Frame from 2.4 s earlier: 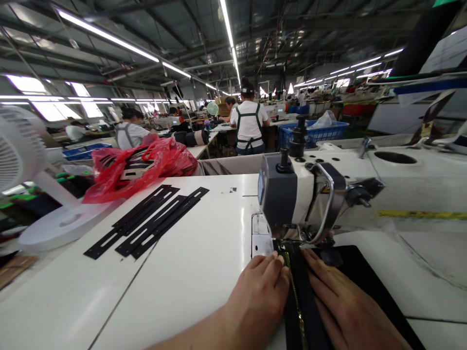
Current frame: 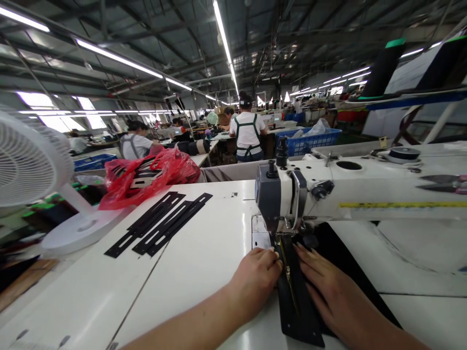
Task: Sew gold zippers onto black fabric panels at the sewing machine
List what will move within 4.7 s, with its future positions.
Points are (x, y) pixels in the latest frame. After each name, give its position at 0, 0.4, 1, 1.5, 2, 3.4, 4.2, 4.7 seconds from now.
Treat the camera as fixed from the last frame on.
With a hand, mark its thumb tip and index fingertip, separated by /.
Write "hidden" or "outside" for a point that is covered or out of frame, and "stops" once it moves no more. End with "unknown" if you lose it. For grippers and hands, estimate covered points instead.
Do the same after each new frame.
black fabric panel with gold zipper: (321, 277) (319, 259) (312, 255) (314, 256) (322, 257) (304, 238) (302, 234) (302, 234)
left hand: (282, 268)/(285, 266) (276, 257)/(278, 258) (276, 269)/(284, 262) (282, 268)/(288, 266) (282, 286)/(289, 280) (279, 258)/(280, 258) (277, 256)/(278, 257) (276, 255)/(279, 254)
right hand: (308, 278)/(288, 254) (304, 260)/(284, 244) (295, 247)/(290, 255) (291, 235)/(294, 245) (314, 296)/(290, 281) (301, 250)/(287, 249) (301, 247)/(289, 248) (300, 246)/(289, 247)

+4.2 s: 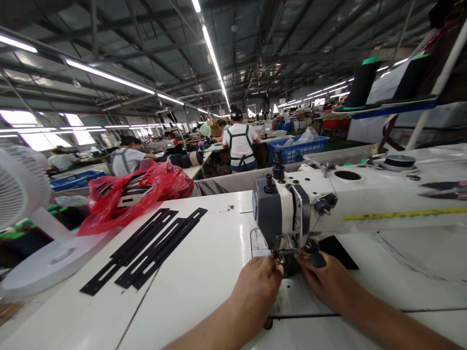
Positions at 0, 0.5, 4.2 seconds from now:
black fabric panel with gold zipper: (305, 249) (305, 249) (350, 326)

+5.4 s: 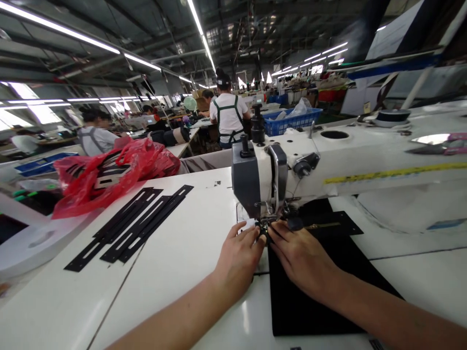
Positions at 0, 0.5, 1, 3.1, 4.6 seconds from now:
black fabric panel with gold zipper: (317, 267) (316, 267) (314, 260) (303, 288) (320, 282)
left hand: (262, 243)/(268, 240) (264, 242)/(268, 241) (262, 235)/(265, 237) (275, 242)/(279, 241) (264, 255)/(262, 260)
right hand: (276, 241)/(266, 232) (275, 240)/(266, 232) (276, 234)/(266, 234) (332, 340)/(296, 300) (312, 214)/(315, 220)

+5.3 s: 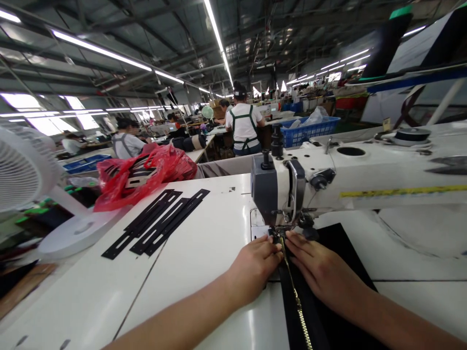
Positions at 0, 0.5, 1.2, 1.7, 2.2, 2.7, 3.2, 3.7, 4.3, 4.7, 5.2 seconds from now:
black fabric panel with gold zipper: (325, 287) (327, 284) (327, 281) (323, 276) (321, 277) (317, 272) (318, 261) (317, 257) (321, 258) (318, 263) (316, 258)
left hand: (279, 261)/(287, 258) (280, 258)/(285, 256) (274, 253)/(283, 250) (274, 257)/(283, 247) (282, 267)/(288, 264) (282, 265)/(287, 263) (284, 280)/(291, 273) (281, 287)/(293, 284) (291, 295)/(290, 298) (292, 297)/(295, 293) (289, 285)/(292, 284)
right hand: (298, 256)/(284, 242) (297, 253)/(283, 241) (301, 261)/(287, 251) (293, 258)/(289, 260) (297, 270)/(284, 247) (296, 267)/(283, 245) (304, 288)/(287, 261) (317, 305)/(297, 301) (302, 291)/(301, 302) (294, 269)/(288, 243) (293, 258)/(287, 237)

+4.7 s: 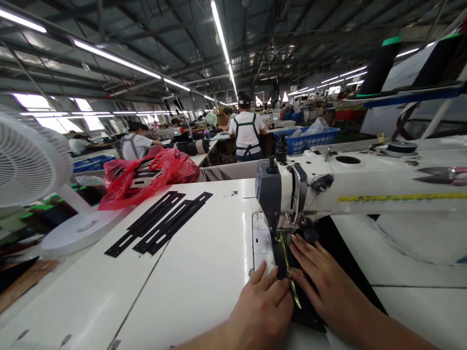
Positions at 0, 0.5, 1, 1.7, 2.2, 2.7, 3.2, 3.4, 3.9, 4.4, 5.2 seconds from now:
black fabric panel with gold zipper: (317, 264) (316, 260) (310, 248) (309, 247) (314, 246) (310, 238) (307, 236) (306, 237) (305, 235) stops
left hand: (292, 296)/(295, 294) (290, 284)/(292, 285) (285, 266)/(285, 271) (280, 264)/(283, 267) (283, 269)/(286, 268) (284, 254)/(285, 256) (273, 253)/(281, 256) (276, 258)/(282, 259) (276, 251)/(277, 254) (274, 247)/(275, 249) (273, 247)/(274, 248)
right hand: (295, 271)/(288, 246) (294, 260)/(287, 240) (290, 245)/(285, 245) (293, 230)/(293, 239) (306, 280)/(286, 266) (304, 261)/(283, 251) (301, 262)/(286, 247) (302, 262)/(285, 251) (304, 250)/(285, 245) (297, 244)/(284, 241) (295, 243)/(282, 242)

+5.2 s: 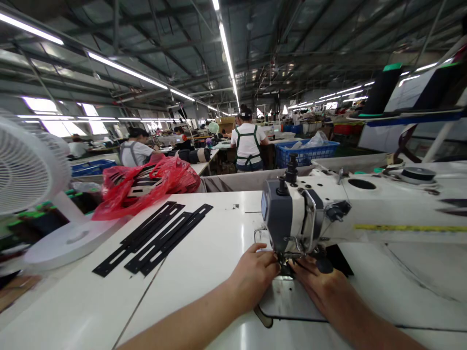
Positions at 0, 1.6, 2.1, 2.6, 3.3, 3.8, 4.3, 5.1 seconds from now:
black fabric panel with gold zipper: (310, 258) (349, 300) (345, 306) (346, 323) (340, 311) (345, 312) (339, 300) (340, 296)
left hand: (278, 271)/(279, 273) outside outside/(368, 340) (281, 284)/(285, 278) (279, 282)/(284, 281) (281, 277)/(285, 280) (278, 274)/(283, 276) (278, 269)/(282, 273)

